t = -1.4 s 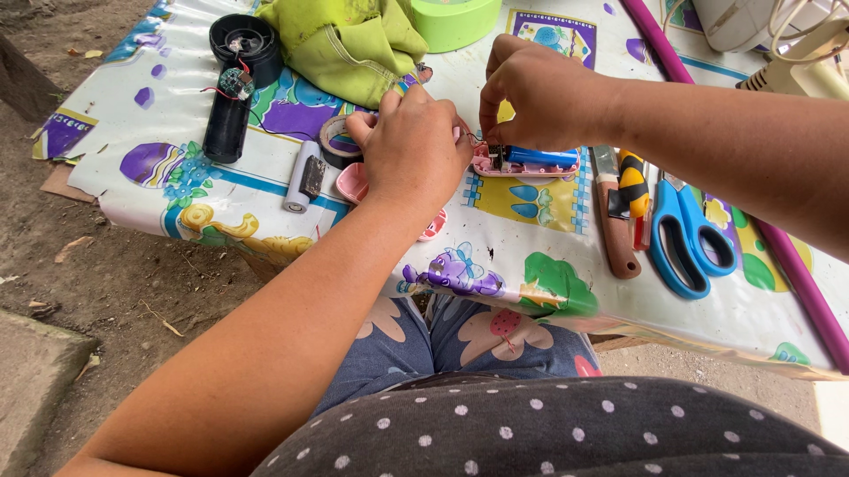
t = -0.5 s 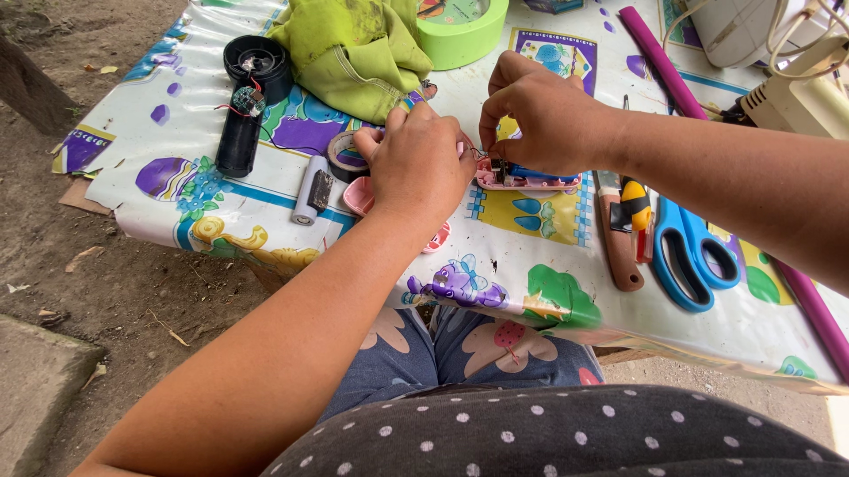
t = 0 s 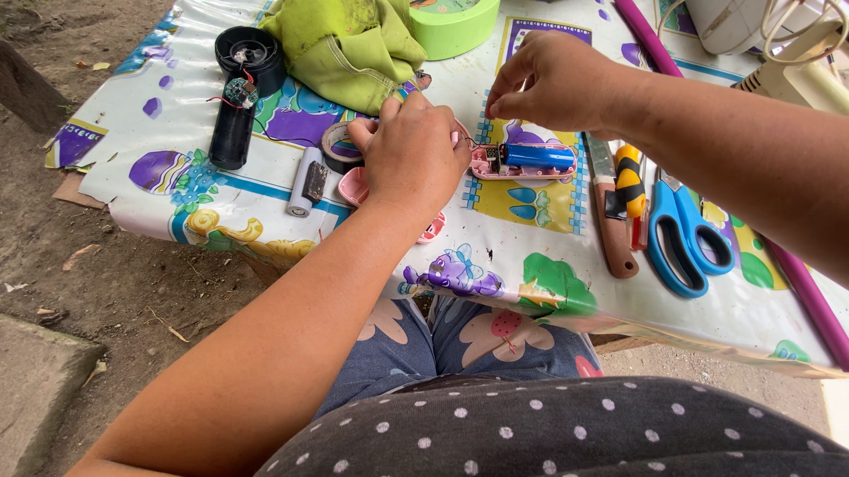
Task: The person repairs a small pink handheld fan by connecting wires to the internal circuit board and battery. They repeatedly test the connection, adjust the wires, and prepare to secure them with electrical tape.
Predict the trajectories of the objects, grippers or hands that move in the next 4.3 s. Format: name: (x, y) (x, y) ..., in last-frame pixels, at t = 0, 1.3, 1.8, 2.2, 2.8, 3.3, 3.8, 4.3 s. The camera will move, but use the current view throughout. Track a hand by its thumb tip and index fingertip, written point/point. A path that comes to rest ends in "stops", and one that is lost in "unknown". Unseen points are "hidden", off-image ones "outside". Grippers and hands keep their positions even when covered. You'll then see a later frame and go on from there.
pink handheld fan with exposed blue battery: (494, 159) (494, 160) (490, 166) (489, 166) (486, 167) (492, 184) stops
left hand: (465, 143)/(452, 137) (464, 142)/(450, 140) (465, 158)/(455, 131) (484, 211)/(463, 156) (468, 192)/(453, 150) (469, 172)/(472, 155) (472, 164)/(484, 151) (470, 160)/(471, 158)
right hand: (490, 116)/(488, 108) (557, 115)/(576, 75) (563, 161)/(582, 133) (556, 158)/(575, 144) (518, 216)/(539, 137) (529, 222)/(521, 145) (527, 221)/(524, 152) (526, 222)/(528, 154)

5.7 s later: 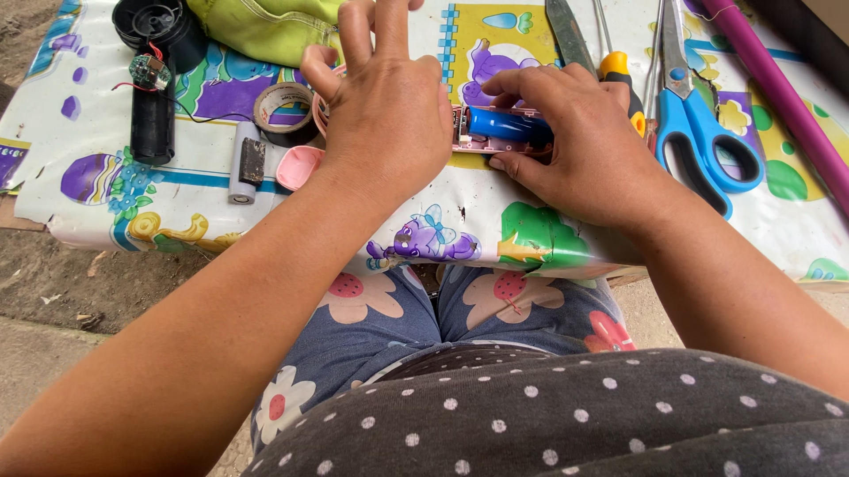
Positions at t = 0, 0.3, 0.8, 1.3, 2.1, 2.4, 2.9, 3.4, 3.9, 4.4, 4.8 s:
left hand: (438, 99)/(426, 97) (438, 69)/(425, 64) (433, 104)/(435, 97) (456, 88)/(439, 75) (439, 107)/(429, 100) (439, 112)/(435, 107) (435, 106)/(431, 105) (461, 74)/(417, 85) (413, 116)/(424, 106) (414, 114)/(445, 103) (422, 112)/(434, 109)

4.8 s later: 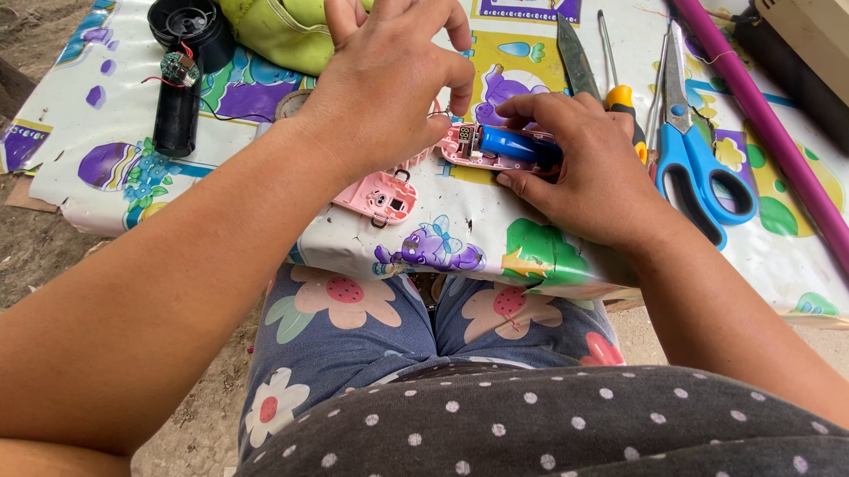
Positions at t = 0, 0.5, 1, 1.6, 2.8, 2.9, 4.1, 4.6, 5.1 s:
left hand: (437, 122)/(449, 120) (437, 127)/(442, 122) (442, 140)/(443, 125) (436, 120)/(434, 119) (450, 127)/(441, 126) (452, 123)/(440, 124) (440, 120)/(450, 114) stops

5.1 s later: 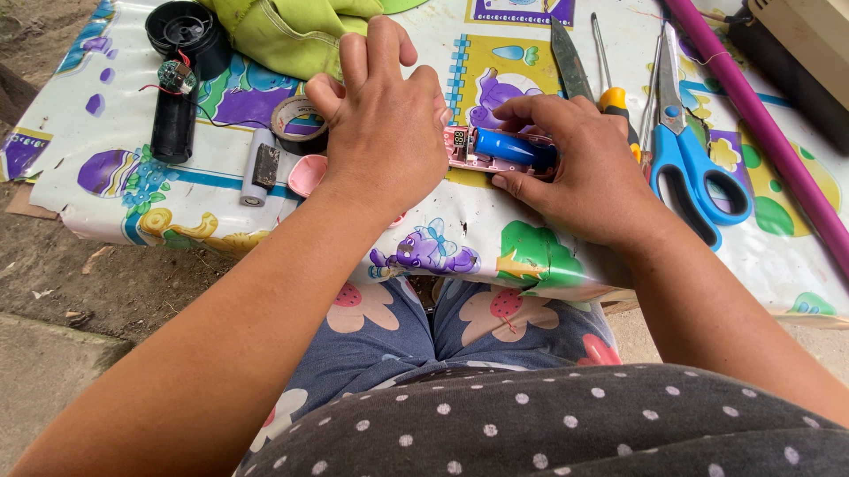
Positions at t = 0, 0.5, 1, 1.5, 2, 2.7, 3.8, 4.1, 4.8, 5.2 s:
left hand: (435, 120)/(431, 115) (445, 116)/(441, 109) (420, 125)/(436, 122) (441, 144)/(434, 142) (444, 146)/(431, 134) (453, 142)/(442, 138) (454, 138)/(440, 138) stops
right hand: (499, 187)/(499, 117) (501, 187)/(501, 116) (498, 188)/(502, 116) (501, 188)/(503, 119) (502, 188)/(504, 118) (505, 182)/(508, 114) (504, 181)/(509, 112) (509, 179)/(510, 116) (503, 181)/(513, 115) (506, 180)/(518, 115)

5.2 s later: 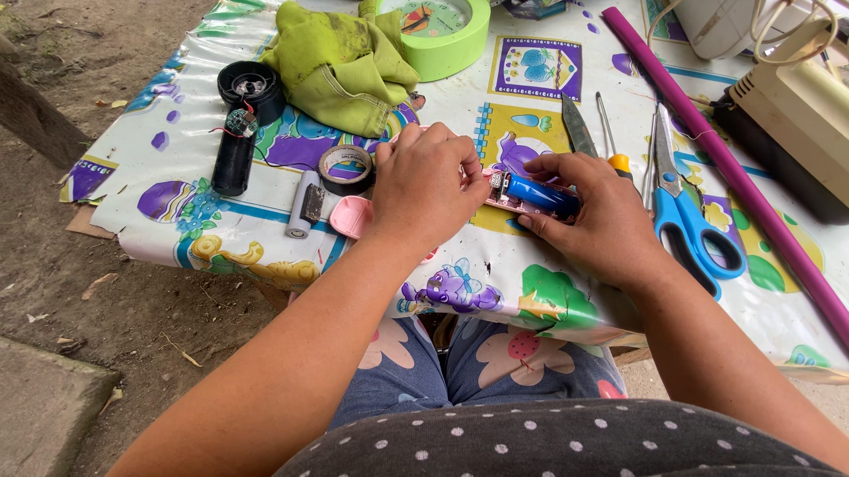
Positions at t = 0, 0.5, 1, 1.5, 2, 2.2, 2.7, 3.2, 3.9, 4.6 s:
left hand: (483, 184)/(470, 184) (479, 185)/(470, 184) (479, 184)/(465, 162) (478, 179)/(472, 168) (474, 190)/(466, 185) (474, 192)/(467, 191) stops
right hand: (522, 221)/(534, 168) (523, 222)/(531, 171) (520, 222)/(528, 170) (521, 222)/(525, 174) (525, 221)/(527, 174) (524, 222)/(526, 177) (536, 214)/(539, 163) (566, 158)/(562, 138) (487, 170)/(476, 121) (500, 170)/(492, 161)

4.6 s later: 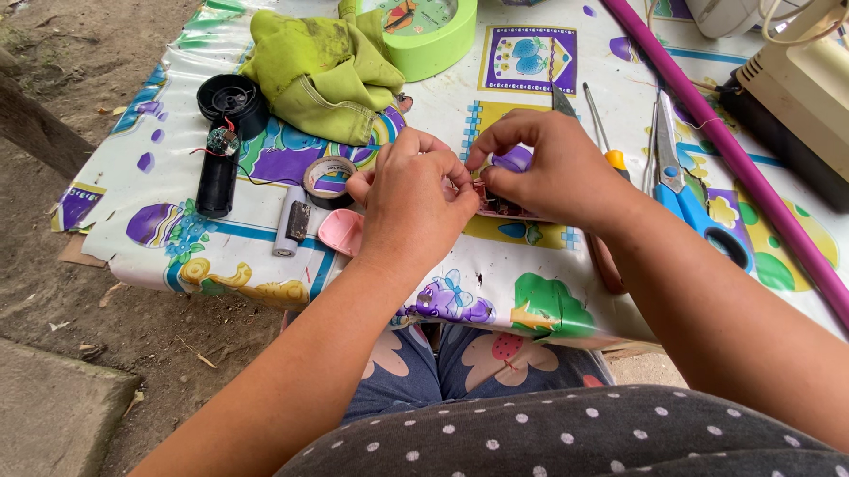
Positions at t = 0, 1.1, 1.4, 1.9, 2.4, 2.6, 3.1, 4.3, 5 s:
left hand: (470, 202)/(462, 199) (466, 192)/(472, 173) (469, 194)/(467, 186) (468, 190)/(460, 182) (467, 190)/(456, 174) (467, 187)/(456, 173) (471, 187)/(460, 181) stops
right hand: (489, 176)/(480, 166) (481, 188)/(488, 179) (480, 184)/(484, 184) (477, 179)/(478, 183) (476, 174)/(478, 180) (474, 174)/(476, 178) (475, 168)/(477, 179) stops

